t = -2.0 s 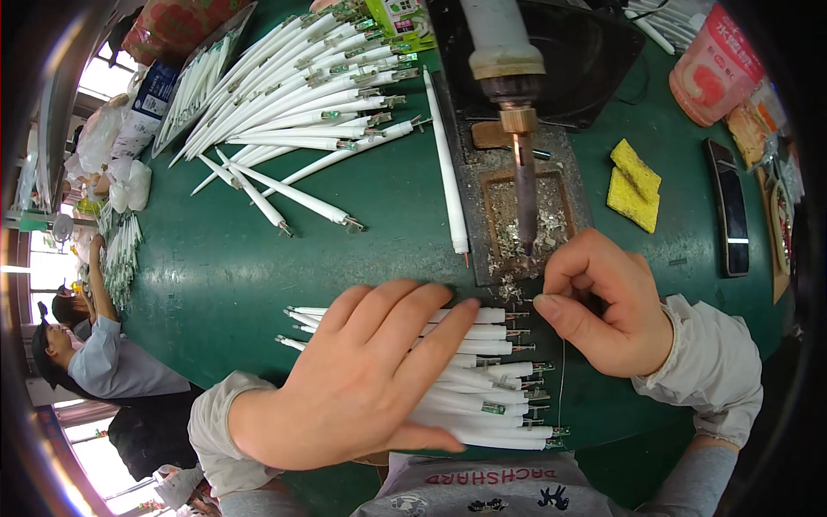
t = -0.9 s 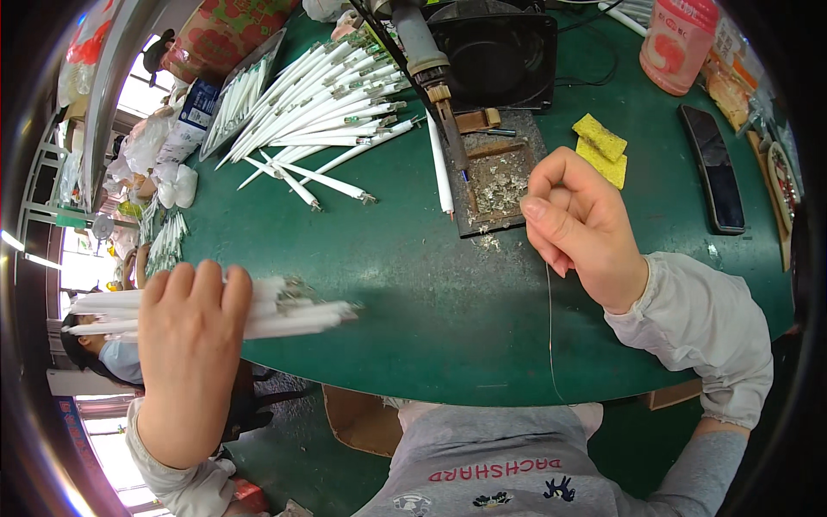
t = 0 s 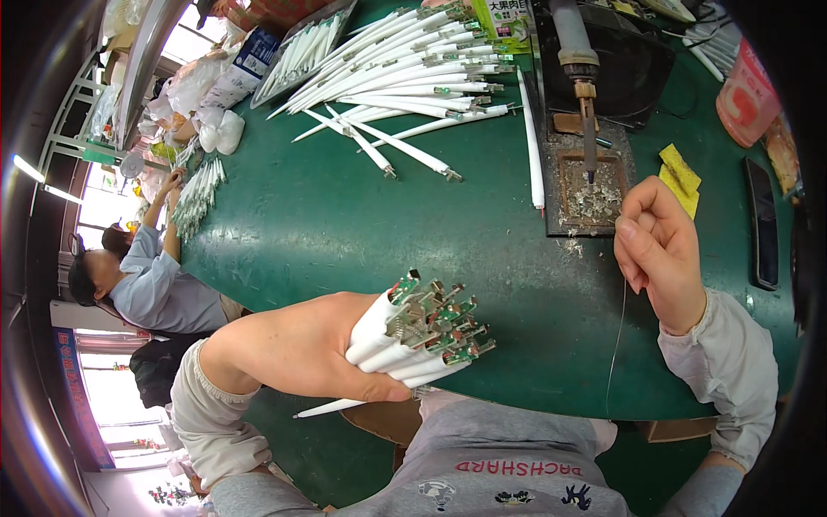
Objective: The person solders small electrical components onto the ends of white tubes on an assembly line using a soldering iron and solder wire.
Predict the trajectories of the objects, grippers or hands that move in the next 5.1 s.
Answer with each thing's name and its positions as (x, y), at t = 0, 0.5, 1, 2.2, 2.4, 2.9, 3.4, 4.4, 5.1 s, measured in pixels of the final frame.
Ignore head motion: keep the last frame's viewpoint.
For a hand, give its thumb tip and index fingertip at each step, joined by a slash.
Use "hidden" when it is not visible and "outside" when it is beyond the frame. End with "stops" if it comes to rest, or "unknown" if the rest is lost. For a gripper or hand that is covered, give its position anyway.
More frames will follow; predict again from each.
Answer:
bundle of white tubes: (401, 343) (405, 336) (356, 329) (464, 285) (485, 284) (490, 259) stops
thin solder wire: (623, 308) (625, 307) (627, 304) (580, 354) (586, 342) (580, 321) (604, 299) (623, 265) (629, 273)
white tube with circuit board: hidden hidden hidden hidden (533, 293) (542, 291) (542, 253) (562, 210) (549, 214)
left hand: (404, 401)/(430, 344) (409, 379)/(428, 312) (365, 302)/(378, 283) (482, 283)/(496, 247) (497, 304)/(521, 246) (550, 351)/(550, 289) (555, 264)/(562, 242) (570, 207)/(567, 216) (558, 214)/(553, 216)
right hand: (625, 221)/(633, 224) (626, 219)/(634, 221) (627, 218)/(632, 220) (567, 320)/(576, 295) (576, 310)/(584, 285) (592, 298)/(595, 276) (605, 265)/(608, 241) (624, 213)/(637, 198) (628, 216)/(639, 207)

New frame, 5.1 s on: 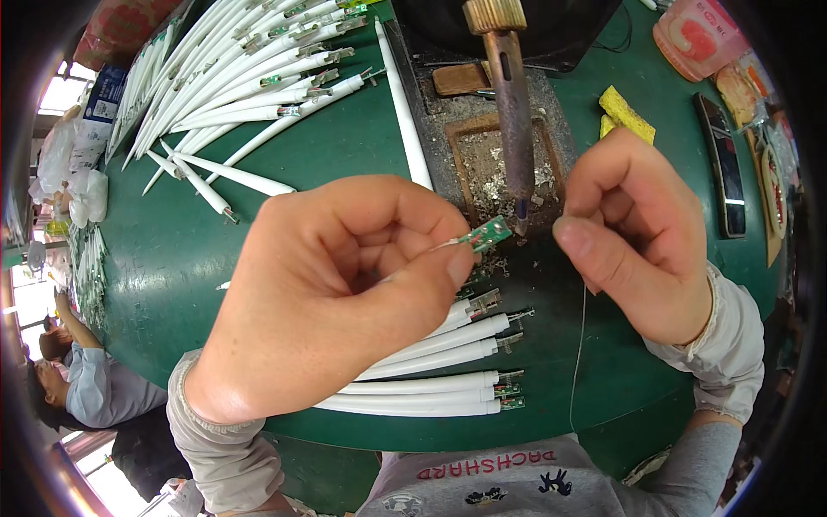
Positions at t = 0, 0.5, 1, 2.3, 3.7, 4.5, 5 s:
bundle of white tubes: (420, 352) (420, 352) (420, 352) (420, 352) (420, 352) (381, 373) (283, 461)
thin solder wire: (583, 313) (592, 382) (589, 380) (556, 374) (548, 361) (567, 362) (564, 355)
white tube with circuit board: (442, 248) (347, 303) (335, 290) (398, 333) (399, 237) hidden hidden
left hand: (457, 252)/(451, 244) (383, 300)/(368, 277) (362, 284)/(357, 264) (401, 333)/(409, 309) (405, 409)/(360, 197) (363, 398)/(366, 322) (318, 500)/(332, 430)
right hand: (575, 225)/(588, 202) (547, 312)/(543, 289) (550, 320)/(544, 302) (540, 329)/(539, 319) (521, 332)/(513, 321) (543, 322)/(537, 297) (550, 299)/(546, 278)

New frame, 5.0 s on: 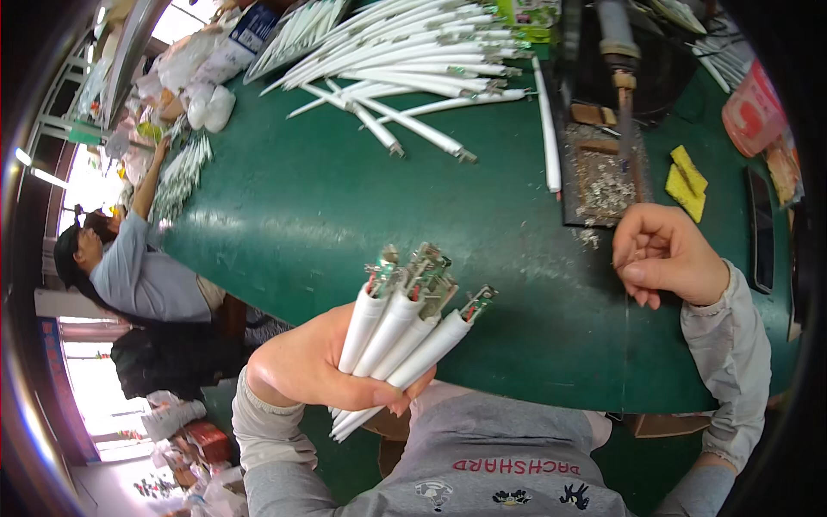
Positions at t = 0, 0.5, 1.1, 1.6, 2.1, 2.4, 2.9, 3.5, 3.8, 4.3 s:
bundle of white tubes: (394, 339) (365, 388) hidden hidden hidden hidden hidden hidden hidden hidden
thin solder wire: (627, 323) (654, 321) (664, 344) (708, 313) (709, 297) (709, 317) (659, 336) (662, 309) (699, 297) (683, 321)
folded yellow sponge: (689, 169) (689, 169) (689, 169) (689, 169) (686, 172) (694, 178) (614, 216) (621, 207) (690, 184) (620, 218)
white tube with circuit board: (370, 121) (370, 121) (370, 121) (370, 121) (356, 110) (412, 160) (434, 173) (449, 197) (504, 238) (491, 299)
left hand: (389, 406)/(430, 341) (379, 390)/(384, 378) (403, 342)/(401, 322) (398, 420)/(422, 398) (377, 155)/(394, 139) (452, 198)/(470, 179) (469, 202)/(492, 182) (476, 218)/(502, 195) (522, 257)/(530, 230) (528, 340)/(547, 317)
right hand: (624, 273)/(622, 260) (671, 260)/(670, 250) (671, 296)/(664, 295) (705, 206)/(712, 188) (698, 196)/(707, 187) (707, 207)/(714, 193) (656, 248)/(654, 222) (643, 238)/(653, 223) (707, 209)/(716, 198) (669, 260)/(659, 210)

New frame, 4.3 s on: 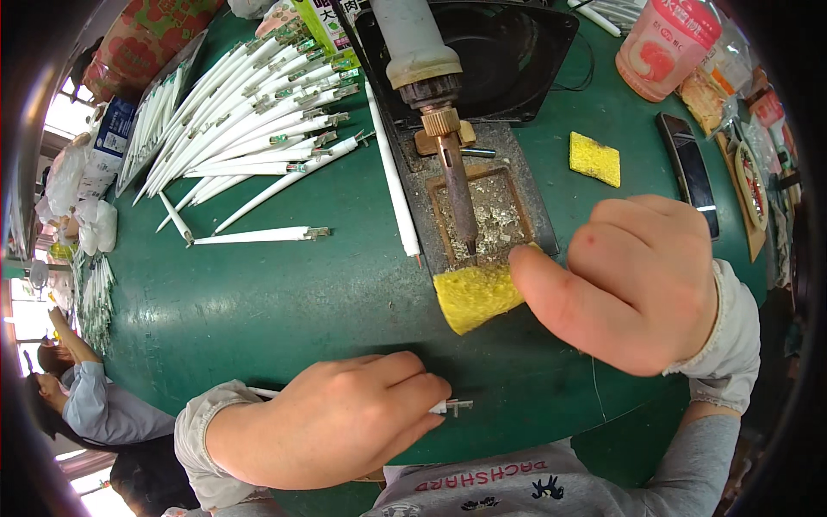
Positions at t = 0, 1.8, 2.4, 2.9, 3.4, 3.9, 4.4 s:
thin solder wire: (596, 381) (533, 367) (544, 375) (544, 386) (544, 356) (528, 343) (523, 339)
folded yellow sponge: (481, 293) (580, 158) stops
white tube with circuit board: (368, 403) (419, 342) (435, 329) (436, 331) (429, 293) (423, 278) (422, 278)
left hand: (427, 420)/(439, 393) (452, 350)/(448, 320) (466, 339)/(465, 324) (468, 338)/(462, 323) (457, 296)/(447, 278) (453, 279)/(442, 266) (450, 279)/(442, 263)
right hand: (571, 298)/(538, 260) (524, 336)/(513, 303) (521, 316)/(515, 312) (538, 335)/(510, 313) (537, 312)/(544, 281) (534, 274)/(541, 253) (529, 277)/(540, 250)

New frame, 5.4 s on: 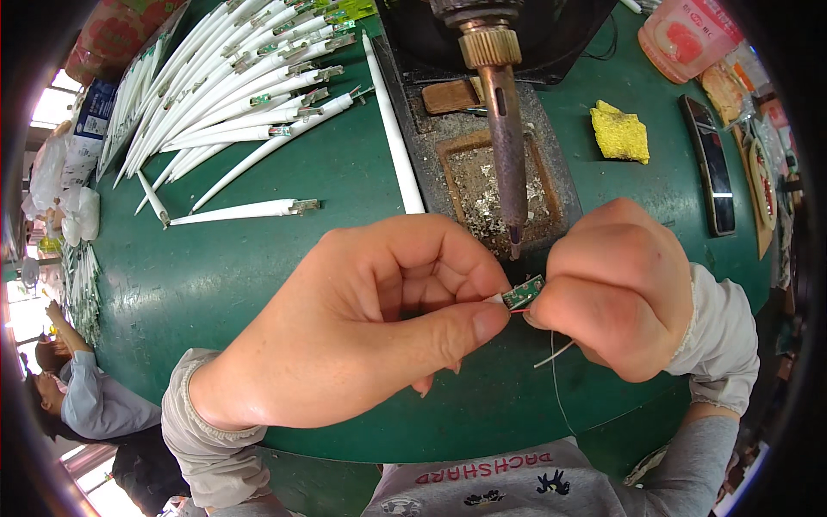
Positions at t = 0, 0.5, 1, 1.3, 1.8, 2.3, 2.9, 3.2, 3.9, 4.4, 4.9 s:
thin solder wire: (554, 368) (566, 370) (557, 366) (556, 367) (556, 347) (556, 345) (573, 341) (574, 342) (568, 351) (546, 373) (522, 359)
white tube with circuit board: (465, 309) (460, 306) (459, 311) (448, 315) (429, 282) (429, 293) (421, 304) (425, 313) (360, 355) (417, 376) (417, 376)
white tube with circuit board: (246, 209) (246, 209) (246, 209) (246, 209) (246, 209) (246, 209) (246, 209) (246, 209) (246, 209) (304, 275) (436, 326)
left hand: (488, 323)/(482, 294) (488, 316)/(481, 293) (487, 331)/(481, 302) (473, 329)/(470, 306) (483, 276)/(458, 258) (491, 289)/(461, 272) (468, 313)/(460, 287) (468, 318)/(459, 293) (470, 373)/(495, 341) (346, 291)/(348, 268) (469, 332)/(469, 304)
right hand: (542, 307)/(550, 300) (540, 307)/(546, 299) (538, 304)/(539, 295) (531, 298)/(540, 280) (562, 288)/(571, 248) (569, 284)/(591, 245) (585, 250)/(603, 220) (577, 248)/(588, 220) (563, 265)/(576, 240) (533, 323)/(540, 283) (540, 312)/(532, 282)

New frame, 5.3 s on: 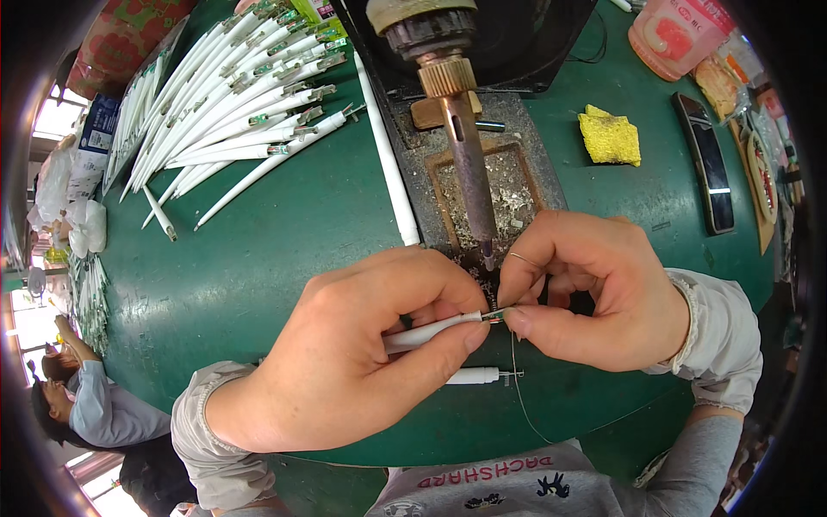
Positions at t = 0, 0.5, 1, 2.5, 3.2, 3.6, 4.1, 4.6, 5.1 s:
thin solder wire: (514, 364) (534, 369) (533, 369) (543, 357) (536, 342) (533, 342) (530, 343) (535, 366) (528, 370)
white tube with circuit board: (424, 333) (427, 328) (432, 332) (438, 309) (441, 269) (441, 271) (441, 269) (424, 325) (430, 333)
left hand: (461, 339)/(465, 310) (462, 338)/(457, 317) (461, 340)/(459, 313) (469, 326)/(461, 291) (454, 272)/(454, 245) (451, 273)/(448, 254) (444, 273)/(438, 257) (459, 338)/(450, 302) (453, 344)/(461, 312)
right hand: (523, 326)/(516, 294) (525, 312)/(535, 297) (517, 319)/(519, 307) (518, 294)/(523, 282) (545, 277)/(543, 261) (536, 282)/(538, 268) (533, 282)/(538, 264) (519, 298)/(515, 277) (513, 315)/(509, 308)

